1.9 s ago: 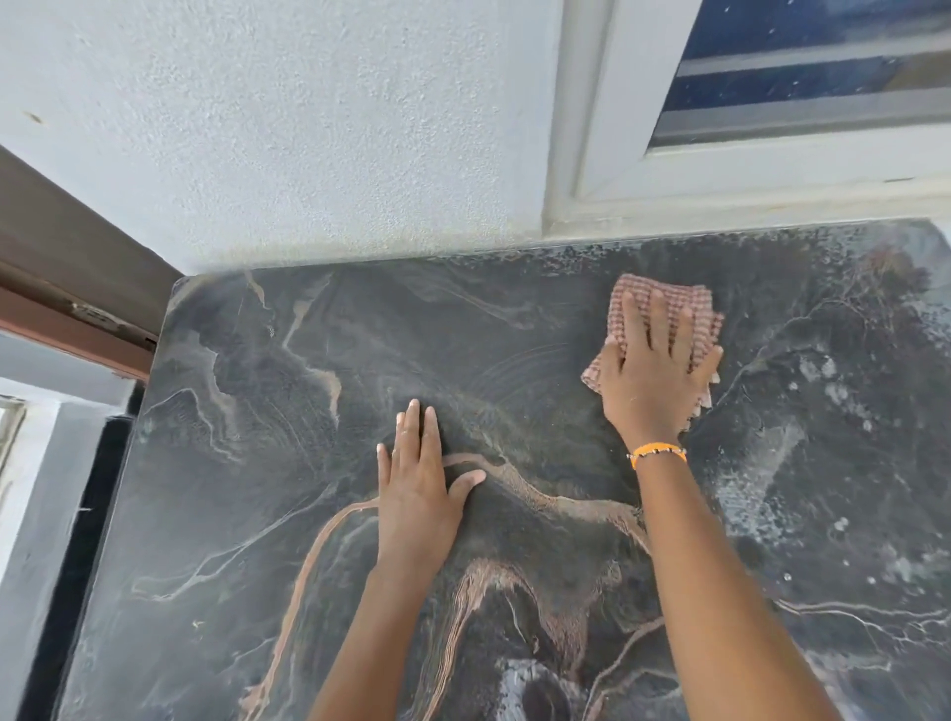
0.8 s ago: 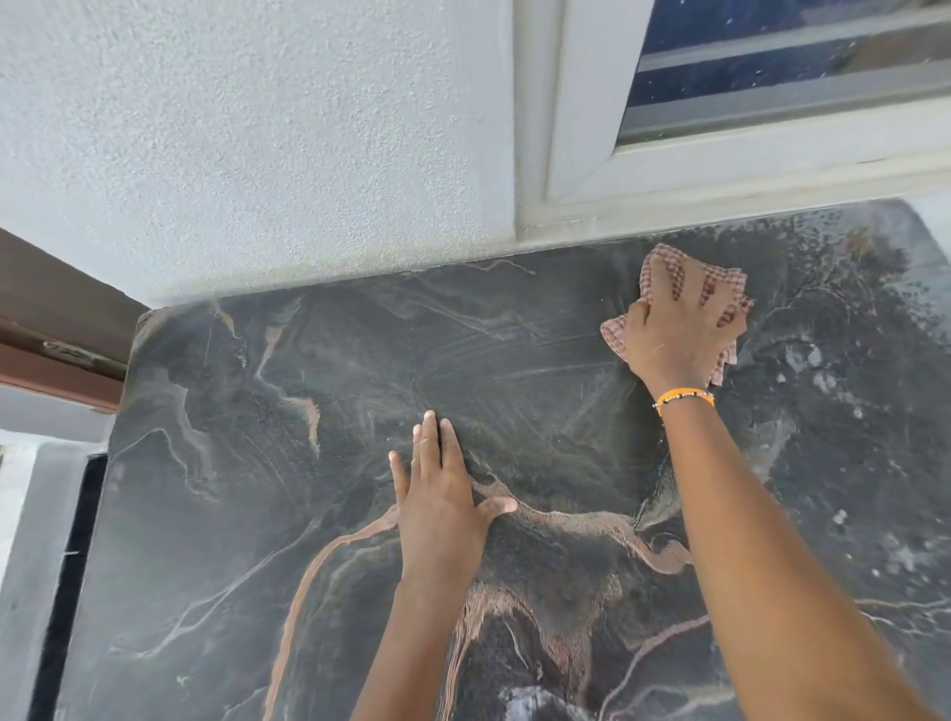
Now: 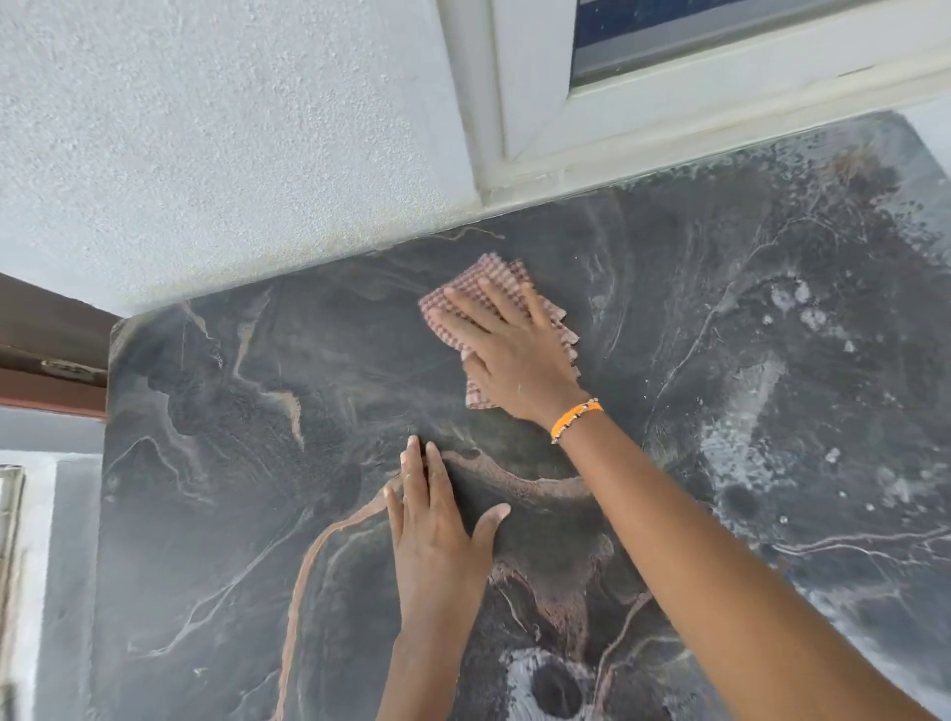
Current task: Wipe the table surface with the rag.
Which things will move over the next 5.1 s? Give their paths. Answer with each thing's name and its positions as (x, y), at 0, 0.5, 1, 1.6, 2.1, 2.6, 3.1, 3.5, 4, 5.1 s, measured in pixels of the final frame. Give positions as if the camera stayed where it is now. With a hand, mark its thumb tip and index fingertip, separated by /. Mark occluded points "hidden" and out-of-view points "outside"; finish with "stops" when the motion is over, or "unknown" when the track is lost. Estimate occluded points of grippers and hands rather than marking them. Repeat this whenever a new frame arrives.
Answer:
red checkered rag: (498, 327) (648, 365) (426, 520) (649, 519) (682, 502) outside (774, 317) outside (776, 238) (800, 188)
left hand: (496, 489)/(423, 432) (466, 493)/(402, 441) (370, 616)/(327, 550) (461, 635)/(436, 564) (610, 568)/(579, 492) (741, 508)/(702, 444) (730, 466)/(677, 405) (752, 451)/(695, 393) (744, 413)/(660, 357) (791, 419)/(708, 340)
right hand: (469, 350)/(440, 306) (594, 369)/(602, 315) (405, 558)/(367, 511) (589, 514)/(603, 450) (658, 540)/(615, 483) (930, 452)/outside (741, 346)/(712, 293) (911, 369)/(909, 306) (734, 267)/(719, 212) (764, 192)/(751, 146)

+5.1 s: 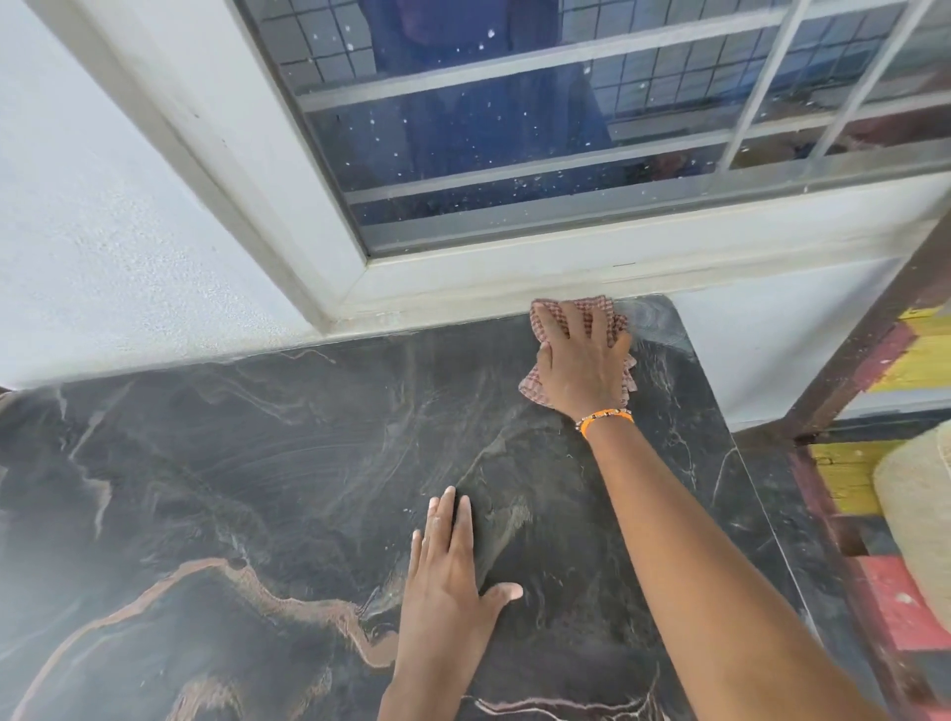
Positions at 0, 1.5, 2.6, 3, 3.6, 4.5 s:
red checkered rag: (580, 349) (669, 345) (445, 499) (723, 530) (393, 656) outside
left hand: (517, 567)/(455, 480) (542, 591)/(465, 487) (386, 668)/(366, 576) (409, 672)/(375, 590) outside/(297, 708) outside
right hand: (549, 350)/(543, 311) (637, 337)/(643, 294) (414, 521)/(388, 472) (683, 512)/(693, 458) (354, 687)/(330, 621) outside/(663, 705)

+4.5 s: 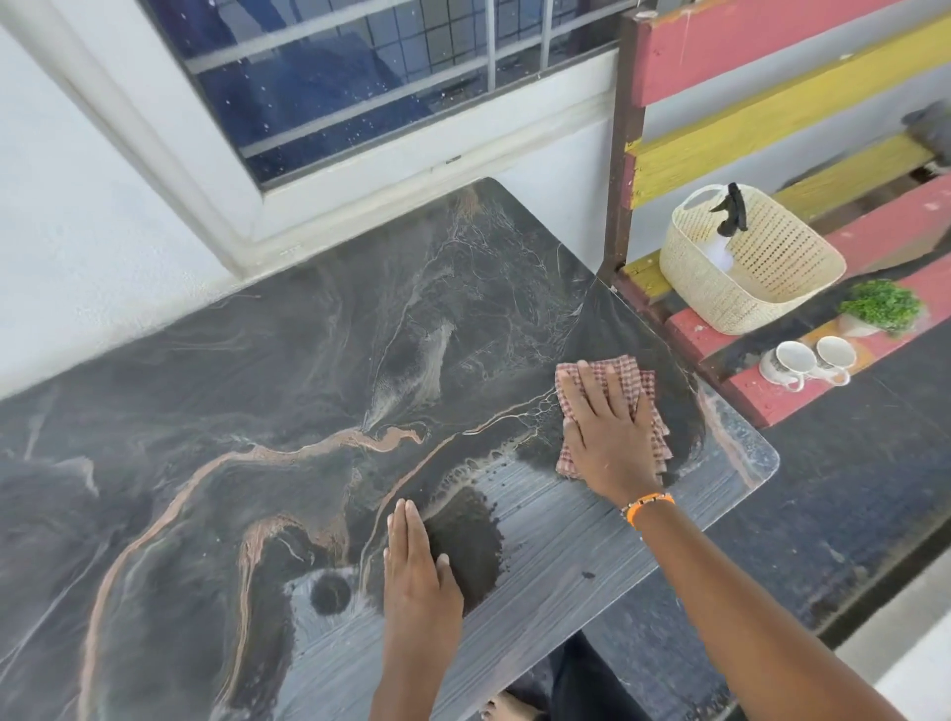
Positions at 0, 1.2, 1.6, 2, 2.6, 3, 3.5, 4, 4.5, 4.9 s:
red checkered rag: (609, 416) (716, 421) (688, 497) (446, 671) (497, 578) outside (381, 621) outside (253, 528) (39, 675)
left hand: (435, 547)/(398, 494) (546, 650)/(464, 570) (531, 662)/(454, 592) outside outside outside outside outside outside outside
right hand: (571, 419)/(569, 373) (688, 426)/(671, 381) (644, 513)/(635, 452) outside/(364, 690) (465, 607)/(451, 540) outside (355, 648)/(328, 590) outside (225, 559)/(208, 511) outside

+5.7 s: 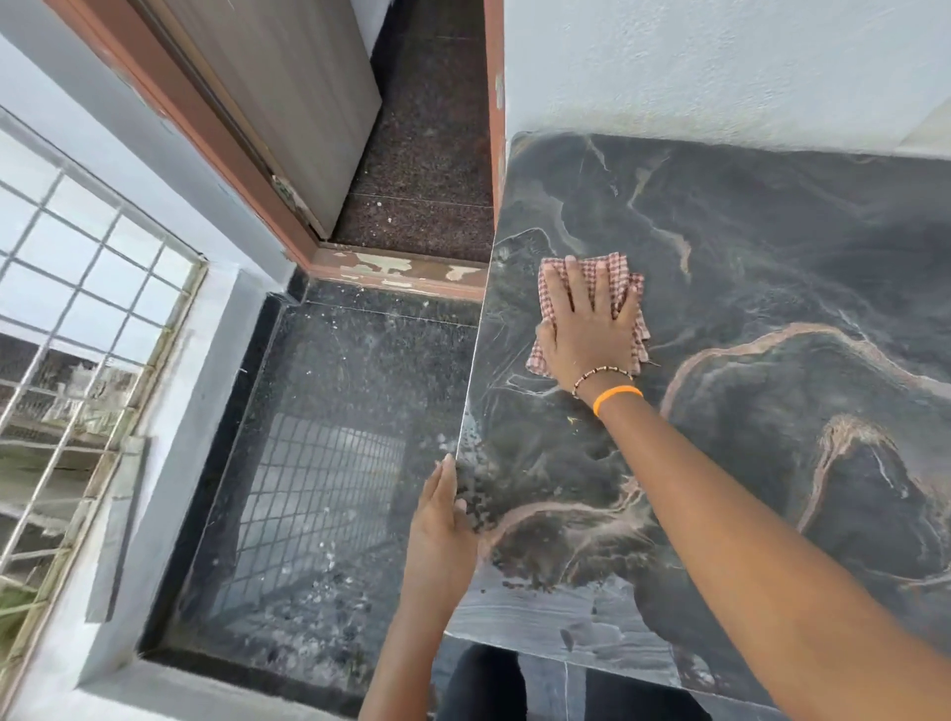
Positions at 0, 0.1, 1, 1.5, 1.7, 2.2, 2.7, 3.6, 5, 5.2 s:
red checkered rag: (588, 315) (542, 324) (600, 476) (564, 545) (727, 568) (545, 568) (551, 591) outside outside outside
left hand: (451, 505)/(450, 449) (438, 508)/(449, 462) (425, 537)/(449, 510) (431, 607)/(447, 579) (428, 622)/(444, 586) (422, 654)/(443, 601) (482, 711)/(506, 702) outside outside outside
right hand: (549, 326)/(551, 275) (500, 339)/(500, 286) (550, 481)/(580, 428) (526, 593)/(525, 522) (680, 591)/(697, 522) (489, 611)/(519, 538) (535, 679)/(508, 606) outside outside outside

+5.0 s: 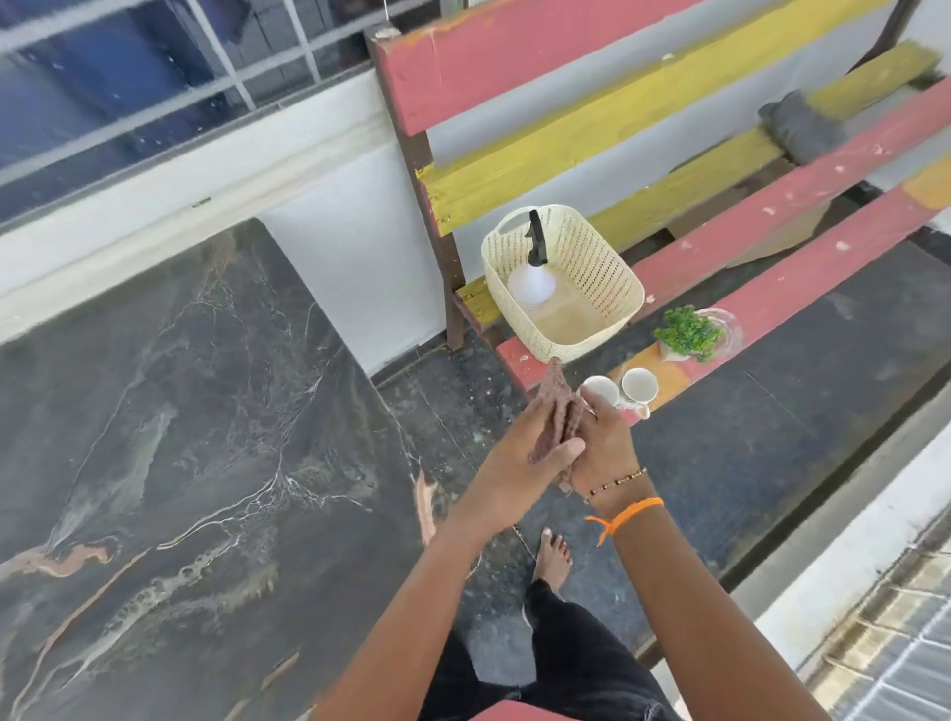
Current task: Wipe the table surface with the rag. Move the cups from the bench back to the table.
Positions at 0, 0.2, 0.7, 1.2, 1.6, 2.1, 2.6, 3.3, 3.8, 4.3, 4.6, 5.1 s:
red checkered rag: (557, 421) (545, 409) (549, 365) (567, 312) stops
white cup: (599, 394) (599, 394) (599, 394) (599, 394) (599, 394) (599, 394) (594, 390) (371, 471) outside outside outside outside
white cup: (637, 389) (637, 389) (637, 389) (637, 389) (637, 389) (637, 389) (628, 386) (425, 417) outside outside outside outside
left hand: (582, 439)/(571, 391) (553, 403)/(558, 400) (519, 337)/(537, 329) (558, 291)/(556, 300) (559, 298)/(559, 302) (595, 409)/(598, 406) (596, 410)/(610, 406) (393, 498)/(424, 515) outside outside outside outside
right hand: (559, 394)/(545, 396) (556, 388)/(540, 379) (584, 330)/(575, 336) (600, 283)/(586, 280) (599, 301)/(582, 295) (659, 381)/(652, 383) (636, 396)/(637, 412) (436, 457)/(451, 486) outside outside outside outside

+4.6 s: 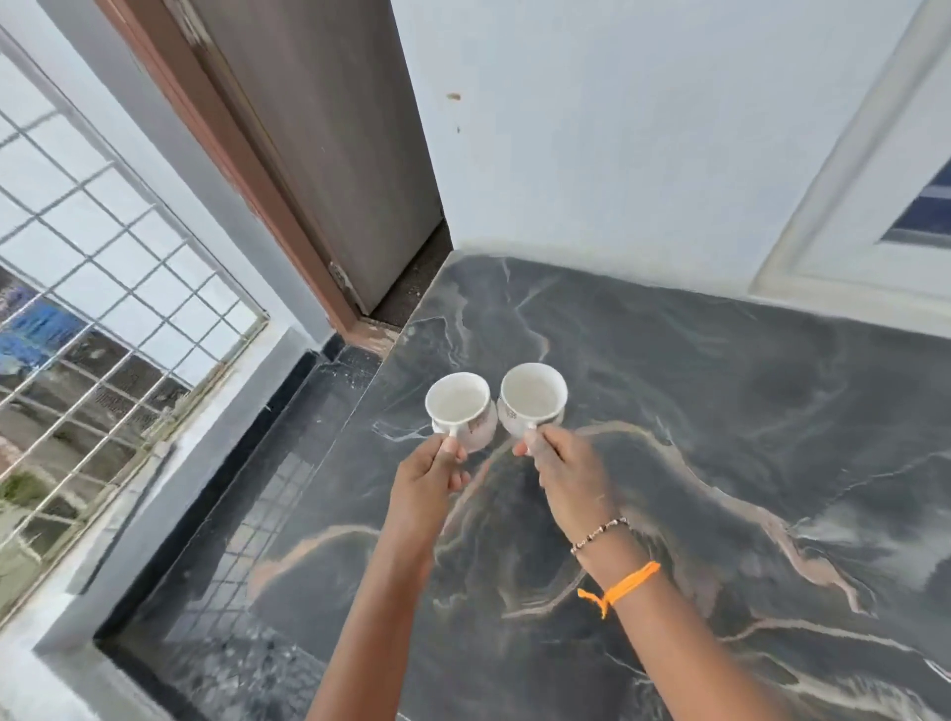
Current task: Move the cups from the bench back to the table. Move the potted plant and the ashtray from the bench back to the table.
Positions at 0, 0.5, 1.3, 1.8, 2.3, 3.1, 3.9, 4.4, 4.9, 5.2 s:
white cup: (461, 409) (447, 280) (460, 262) (460, 262) hidden hidden hidden hidden hidden hidden
white cup: (532, 400) (492, 282) (502, 266) (502, 266) hidden hidden hidden hidden hidden hidden
left hand: (452, 435)/(466, 463) (431, 296)/(432, 310) (437, 286)/(441, 290) (641, 443)/(654, 445) outside unknown
right hand: (529, 430)/(515, 456) (479, 303)/(465, 310) (492, 292)/(487, 294) (699, 468)/(673, 457) outside unknown

